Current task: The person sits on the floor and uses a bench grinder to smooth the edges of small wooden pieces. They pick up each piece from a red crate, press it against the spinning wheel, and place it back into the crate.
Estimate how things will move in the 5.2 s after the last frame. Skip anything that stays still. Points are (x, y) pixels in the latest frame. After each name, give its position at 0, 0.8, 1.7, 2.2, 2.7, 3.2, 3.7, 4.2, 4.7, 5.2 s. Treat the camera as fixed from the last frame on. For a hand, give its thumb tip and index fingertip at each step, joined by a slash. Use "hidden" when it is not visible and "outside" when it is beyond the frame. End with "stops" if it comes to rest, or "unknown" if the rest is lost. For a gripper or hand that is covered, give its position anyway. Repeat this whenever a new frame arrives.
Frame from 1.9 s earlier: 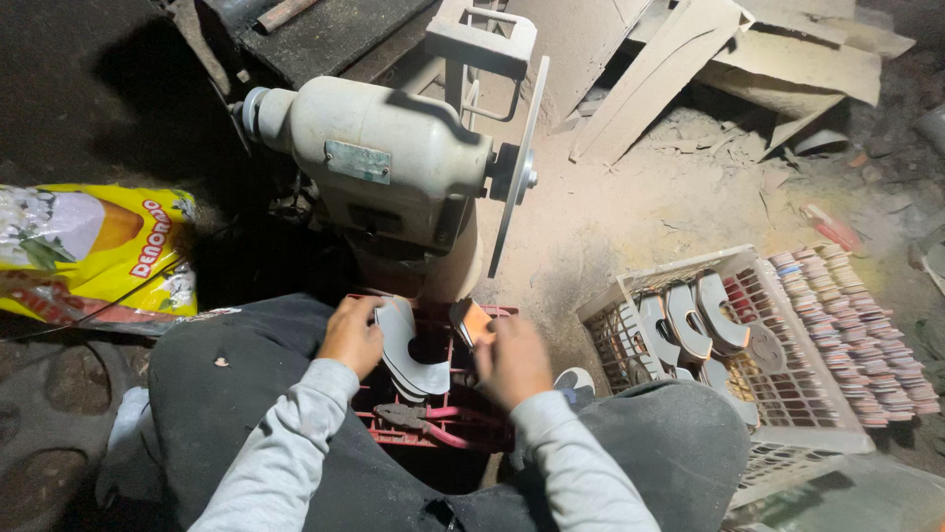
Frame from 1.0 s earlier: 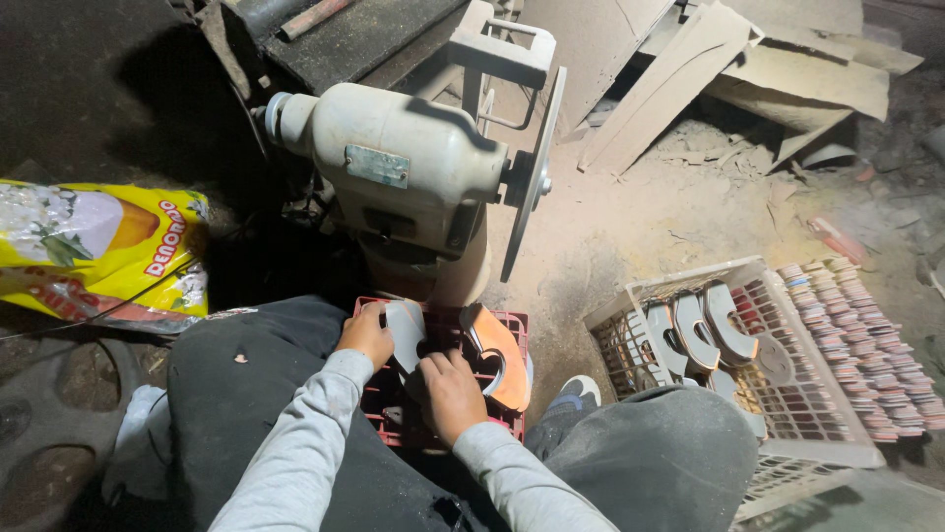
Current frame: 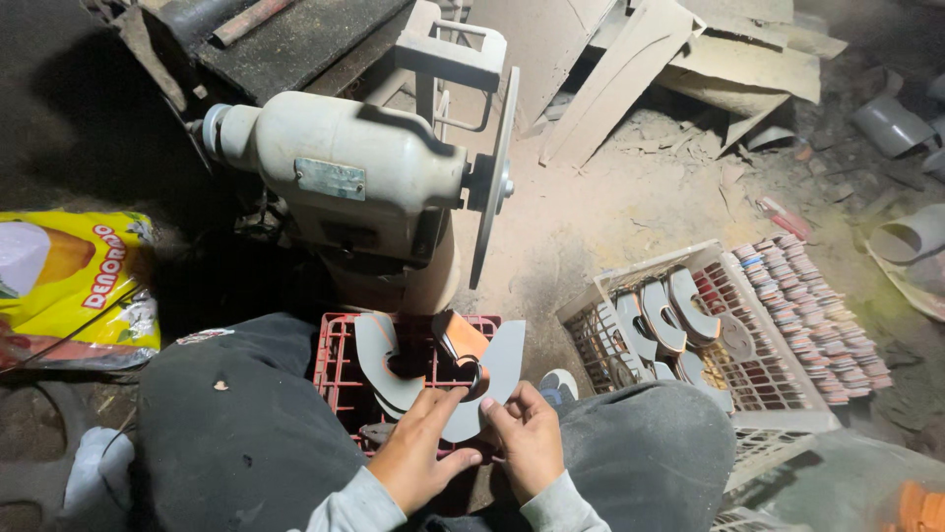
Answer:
gray C-shaped flat piece: (496, 384) (519, 377) (489, 400) (491, 286) (484, 257) (488, 313) (484, 261) (481, 319) (484, 266) (480, 327)
left hand: (477, 455)/(467, 382) (456, 433)/(452, 395) (466, 436)/(463, 376) (490, 342)/(496, 329) (486, 300)/(487, 308) (475, 364)/(472, 331) (487, 303)/(483, 309) (473, 370)/(466, 341) (486, 309)/(482, 313) (469, 389)/(464, 352)
right hand: (488, 402)/(491, 400) (525, 383)/(532, 377) (526, 379)/(527, 351) (513, 280)/(504, 256) (503, 268)/(496, 230) (519, 305)/(499, 291) (500, 275)/(489, 228) (493, 324)/(483, 299) (491, 284)/(486, 232) (504, 332)/(484, 303)

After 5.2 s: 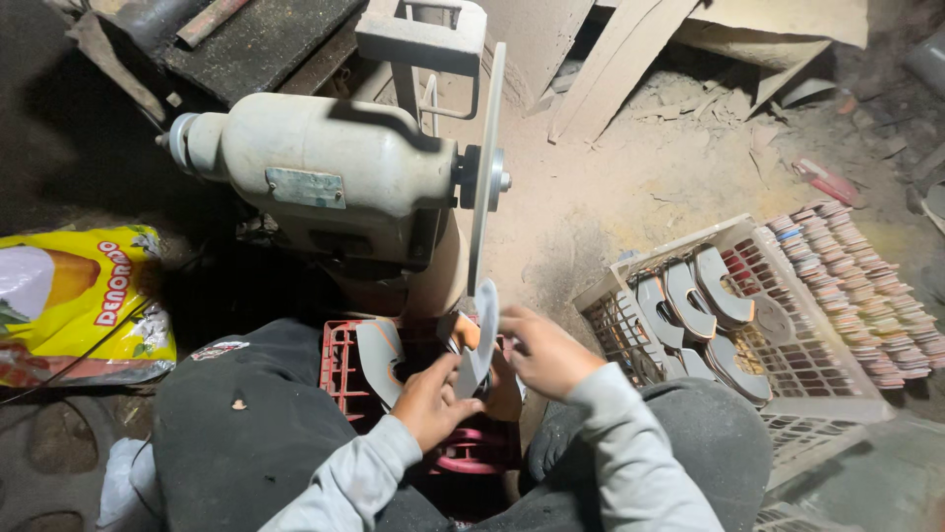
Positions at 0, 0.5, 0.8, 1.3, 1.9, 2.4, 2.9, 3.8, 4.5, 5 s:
gray C-shaped flat piece: (483, 340) (479, 299) (494, 336) (491, 333) (483, 267) (485, 299) (478, 283) (474, 296) (474, 296) (479, 303)
left hand: (475, 406)/(469, 365) (478, 367)/(481, 334) (494, 411)/(490, 380) (497, 389)/(476, 319) (487, 325)/(490, 309) (500, 366)/(486, 332) (487, 331)/(489, 313) (484, 340)/(492, 319) (484, 328)/(490, 312) (492, 370)/(486, 328)
right hand: (508, 347)/(484, 315) (492, 306)/(482, 255) (500, 375)/(492, 319) (522, 313)/(520, 302) (511, 284)/(487, 242) (517, 307)/(495, 285) (503, 285)/(483, 252) (499, 288)/(480, 264) (497, 279)/(480, 250) (509, 309)/(492, 291)

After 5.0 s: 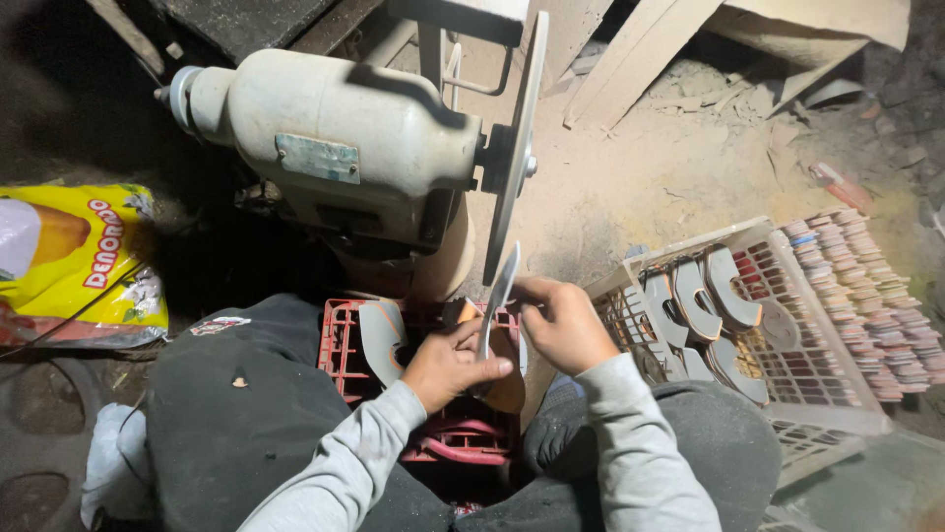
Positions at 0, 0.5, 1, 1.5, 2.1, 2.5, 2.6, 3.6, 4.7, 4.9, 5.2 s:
gray C-shaped flat piece: (498, 296) (489, 297) (501, 299) (496, 321) (528, 299) (501, 276) (501, 267) (501, 266) (498, 267) (500, 267) (499, 333)
left hand: (507, 367)/(501, 321) (499, 334)/(502, 330) (508, 366)/(504, 323) (479, 372)/(465, 320) (524, 373)/(487, 320) (505, 321)/(515, 311) (502, 310)/(509, 305) (505, 310)/(499, 313) (495, 311)/(504, 301) (496, 325)/(498, 322) (467, 374)/(461, 339)
right hand: (530, 306)/(512, 285) (516, 288)/(501, 264) (533, 307)/(514, 288) (554, 301)/(525, 296) (530, 309)/(541, 305) (523, 275)/(511, 238) (522, 273)/(511, 228) (523, 266)/(511, 215) (524, 267)/(514, 217) (517, 280)/(506, 227) (561, 330)/(533, 306)

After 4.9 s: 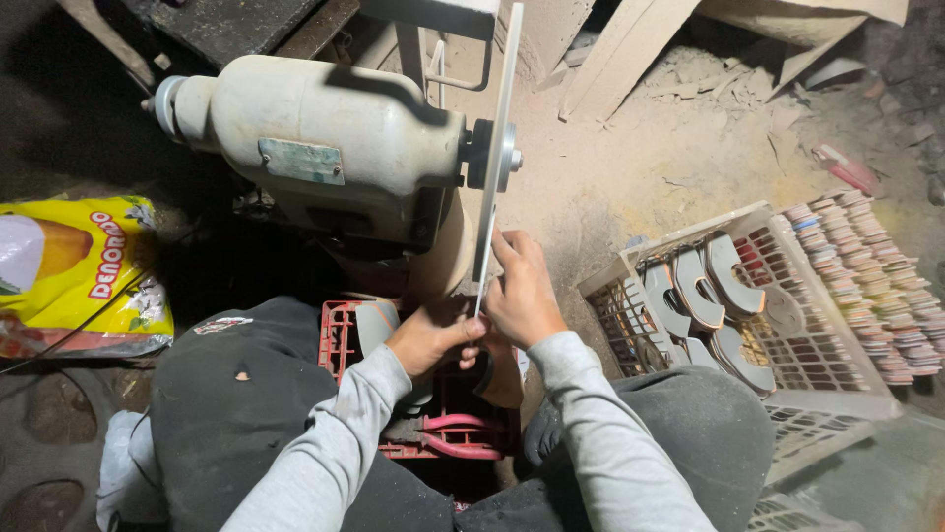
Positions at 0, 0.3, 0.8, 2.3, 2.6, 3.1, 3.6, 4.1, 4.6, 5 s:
gray C-shaped flat piece: (484, 266) (487, 332) (485, 270) (479, 344) (466, 342) (492, 356) stops
gray C-shaped flat piece: (372, 334) (372, 334) (372, 334) (372, 334) (356, 376) (345, 354) (350, 361) (449, 357) (488, 310) (478, 273)
left hand: (482, 324)/(485, 322) (457, 375)/(450, 340) (482, 327)/(489, 316) (389, 323)/(378, 308) (362, 318)/(352, 301) (347, 304)/(336, 288) (356, 309)/(345, 291) (459, 438)/(458, 382) (483, 379)/(482, 343) (480, 329)/(483, 308)
right hand: (501, 278)/(488, 227) (547, 327)/(519, 304) (510, 284)/(494, 248) (498, 351)/(502, 331) (486, 351)/(488, 328) (384, 397)/(371, 367) (384, 412)/(372, 378) (463, 404)/(479, 371) (504, 331)/(503, 288) (507, 271)/(491, 225)

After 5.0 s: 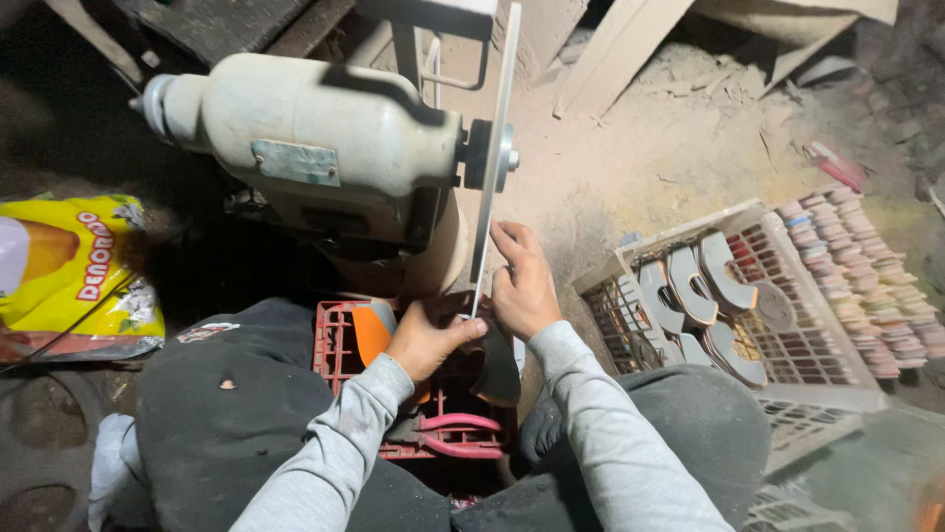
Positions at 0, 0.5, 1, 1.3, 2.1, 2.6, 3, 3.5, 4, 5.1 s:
gray C-shaped flat piece: (480, 275) (491, 301) (478, 293) (486, 296) (490, 309) (478, 286) (491, 303) (478, 288) (493, 308) (477, 298)
left hand: (481, 330)/(483, 310) (481, 370)/(473, 327) (482, 352)/(485, 316) (479, 367)/(479, 325) (474, 374)/(469, 333) (474, 336)/(477, 309) (480, 367)/(478, 326) (477, 338)/(481, 315) (478, 378)/(472, 337) (476, 354)/(483, 324)
right hand: (508, 273)/(492, 226) (526, 301)/(502, 269) (508, 287)/(488, 253) (518, 299)/(497, 268) (526, 309)/(499, 287) (492, 287)/(483, 239) (524, 308)/(502, 289) (499, 291)/(485, 241) (516, 326)/(498, 293) (491, 298)/(480, 246)

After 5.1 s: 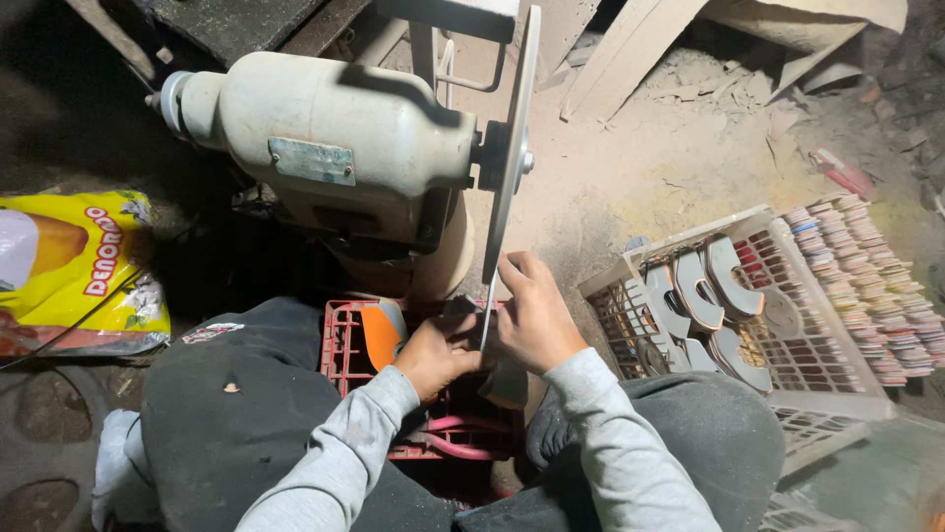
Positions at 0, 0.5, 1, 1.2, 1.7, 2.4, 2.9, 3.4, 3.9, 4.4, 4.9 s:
gray C-shaped flat piece: (489, 304) (504, 335) (509, 311) (495, 285) (488, 311) (486, 302) (488, 292) (489, 302) (486, 297) (497, 291) (482, 321)
left hand: (487, 360)/(493, 330) (522, 432)/(503, 387) (504, 371)/(494, 322) (498, 337)/(505, 314) (496, 363)/(501, 339) (490, 351)/(502, 333) (497, 327)/(505, 312) (492, 365)/(477, 322) (492, 331)/(500, 317) (499, 357)/(498, 325) (488, 376)/(488, 347)
right hand: (504, 305)/(494, 253) (527, 360)/(522, 309) (555, 275)/(532, 278) (521, 275)/(505, 253) (520, 303)/(498, 276) (513, 296)/(494, 267) (520, 278)/(496, 247) (535, 314)/(509, 304) (517, 282)/(494, 253) (533, 299)/(509, 282) (523, 321)/(498, 298)

